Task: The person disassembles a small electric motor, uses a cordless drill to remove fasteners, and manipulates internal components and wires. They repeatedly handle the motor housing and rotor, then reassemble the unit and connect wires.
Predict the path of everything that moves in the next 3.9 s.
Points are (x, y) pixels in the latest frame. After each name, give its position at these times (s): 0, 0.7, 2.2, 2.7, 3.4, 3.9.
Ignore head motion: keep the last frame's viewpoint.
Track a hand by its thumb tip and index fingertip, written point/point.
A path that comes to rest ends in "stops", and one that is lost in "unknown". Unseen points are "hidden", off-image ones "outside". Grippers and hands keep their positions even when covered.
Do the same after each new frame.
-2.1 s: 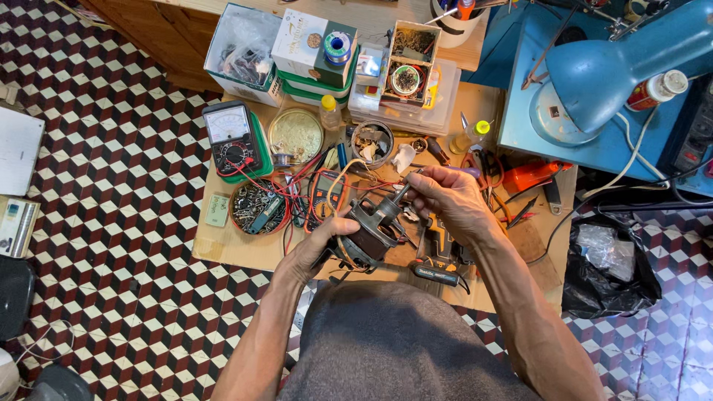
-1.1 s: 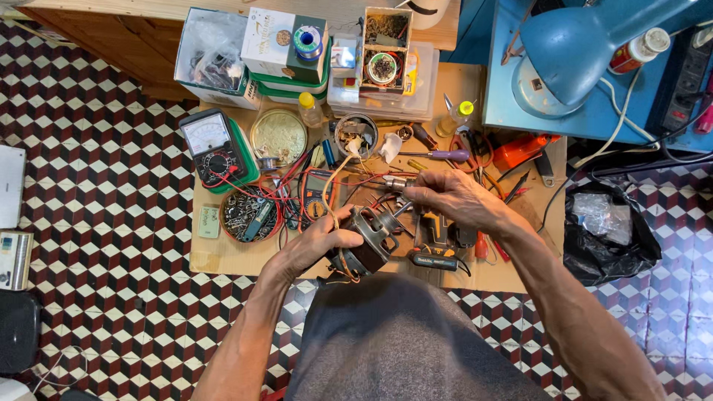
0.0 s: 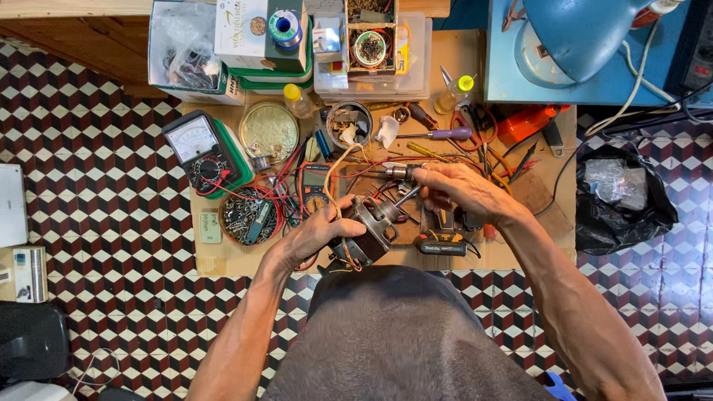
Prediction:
small electric motor: (365, 231) (363, 224) (373, 219) (356, 205) (349, 205) (350, 205)
left hand: (358, 229)/(357, 199) (349, 226)/(349, 198) (360, 218)/(350, 190) (330, 187)/(364, 189) (317, 202)/(350, 190) (318, 225)/(316, 178)
right hand: (420, 172)/(433, 202) (415, 172)/(424, 197) (429, 159)/(420, 180) (386, 211)/(387, 185) (382, 213)/(369, 183) (364, 223)/(357, 186)

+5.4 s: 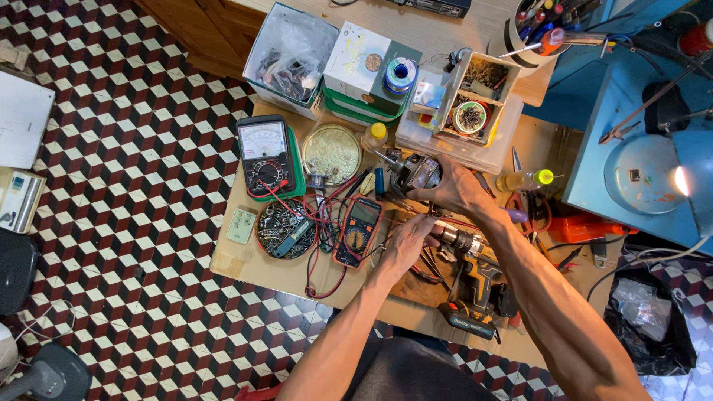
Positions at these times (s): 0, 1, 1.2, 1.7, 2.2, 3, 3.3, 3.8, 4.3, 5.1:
small electric motor: (414, 176) (431, 182) (435, 183) (433, 178) stops
left hand: (429, 219)/(438, 223) (432, 204)/(437, 213) (434, 205)/(438, 216) (434, 207)/(437, 210) (433, 205)/(435, 207) (435, 206)/(436, 210) (434, 206)/(435, 211) (427, 202)/(425, 192) (441, 194)/(441, 188) (440, 195)/(442, 189)
right hand: (411, 197)/(428, 154) (466, 253)/(458, 247) (463, 234)/(453, 230) (455, 222)/(453, 218) (461, 223)/(462, 219) (447, 220)/(456, 212) (447, 220)/(450, 217) (460, 209)/(459, 214) (464, 208)/(464, 207) (451, 200)/(452, 196)

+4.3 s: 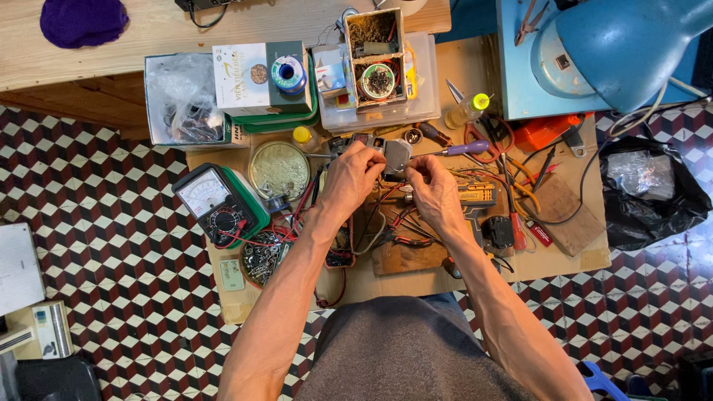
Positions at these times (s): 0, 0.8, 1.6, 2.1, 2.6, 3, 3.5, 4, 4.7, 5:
small white wad: hidden hidden (429, 209) (429, 209) (429, 209) (429, 209) (429, 209) (429, 209) (421, 224) (394, 227)
left hand: (383, 166)/(380, 159) (381, 168)/(381, 160) (390, 175)/(385, 162) (389, 173)/(389, 162) (389, 167)/(390, 161) (390, 167)/(389, 162) (392, 161)/(391, 157) (359, 163)/(351, 146) (411, 231)/(409, 214) (394, 232)/(379, 206)
right hand: (410, 170)/(411, 167) (392, 169)/(393, 163) (432, 180)/(435, 163) (402, 172)/(402, 161) (404, 169)/(407, 167) (524, 187)/(526, 180) (529, 183)/(524, 180) (444, 203)/(440, 199) (424, 233)/(417, 227) (397, 210)/(390, 223)

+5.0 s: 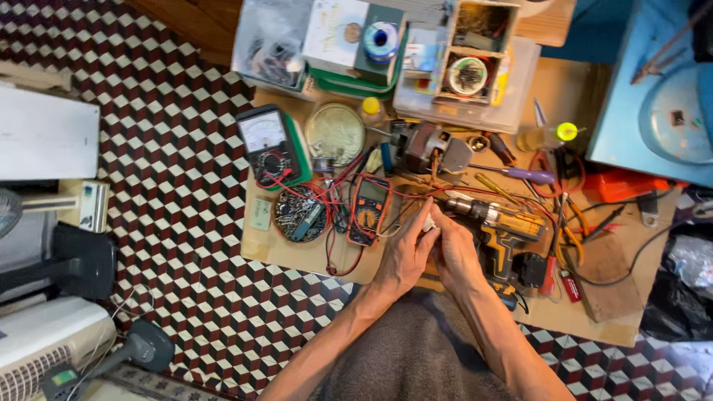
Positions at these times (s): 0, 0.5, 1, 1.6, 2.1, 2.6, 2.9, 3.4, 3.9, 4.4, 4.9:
crumpled white tissue: (467, 150) (467, 150) (467, 150) (464, 150) (470, 211) (442, 221) (407, 226) (428, 218) (436, 232) (485, 217) (511, 166)
small white wad: (429, 224) (319, 156) hidden hidden hidden hidden hidden hidden hidden hidden hidden
left hand: (431, 228)/(425, 197) (328, 155)/(317, 151) (340, 153)/(317, 128) (453, 232)/(444, 209) (454, 223)/(451, 199) (432, 235)/(459, 216) (355, 216)/(407, 197) (415, 235)/(423, 237) (421, 254)/(428, 259) (412, 232)/(413, 219) (404, 196)/(405, 176)
right hand: (438, 209)/(425, 220) (457, 199)/(441, 206) (458, 164)/(456, 167) (462, 165)/(463, 160) (490, 239)/(480, 224) (446, 252)/(457, 215) (395, 258)/(405, 221) (396, 269)/(408, 235) (422, 273)/(425, 253) (470, 244)/(476, 234) (523, 247)/(543, 227)

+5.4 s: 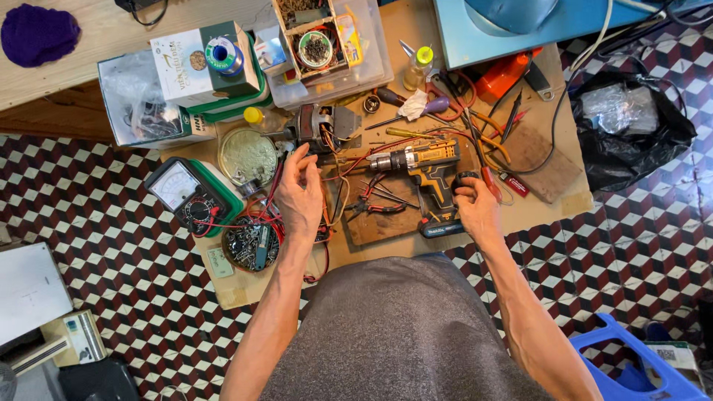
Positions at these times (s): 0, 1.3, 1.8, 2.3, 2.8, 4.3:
left hand: (313, 164)/(308, 147) (371, 217)/(364, 198) (368, 208)/(359, 189) (374, 202)/(364, 185) (376, 186)/(371, 172) (252, 201)/(247, 189)
right hand: (461, 194)/(464, 181) (464, 204)/(488, 175) (487, 155)/(492, 142) (501, 150)/(496, 141) (484, 143)/(495, 118) (416, 193)/(427, 176)

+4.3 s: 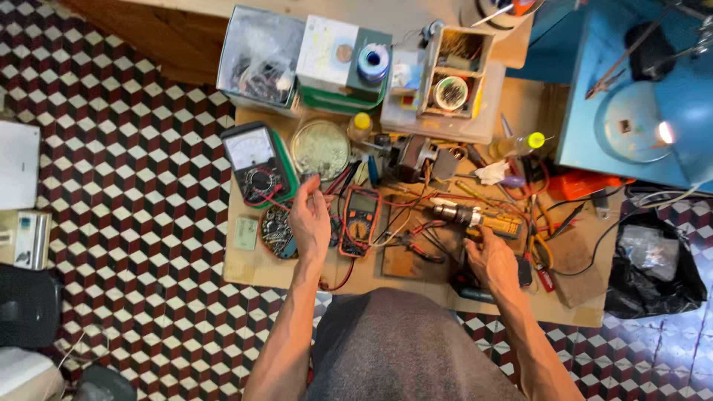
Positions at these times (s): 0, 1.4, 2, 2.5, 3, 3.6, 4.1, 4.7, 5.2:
orange and black cordless drill: (490, 231) (623, 306) (602, 287) (598, 274) (586, 254) (596, 268) stops
left hand: (319, 193)/(316, 179) (427, 269)/(424, 256) (451, 283)/(444, 266) (456, 287)/(450, 271) (427, 276)/(419, 260) (422, 262)/(414, 235) (349, 239)/(337, 225) (387, 180)/(388, 170) (414, 156)/(413, 140)
right hand: (468, 240)/(481, 227) (584, 312)/(593, 317) (572, 298)/(584, 303) (565, 277)/(575, 287) (556, 258)/(553, 275) (576, 268)/(568, 271) (452, 260)/(457, 253) (444, 253)/(448, 252) (499, 198)/(514, 187)

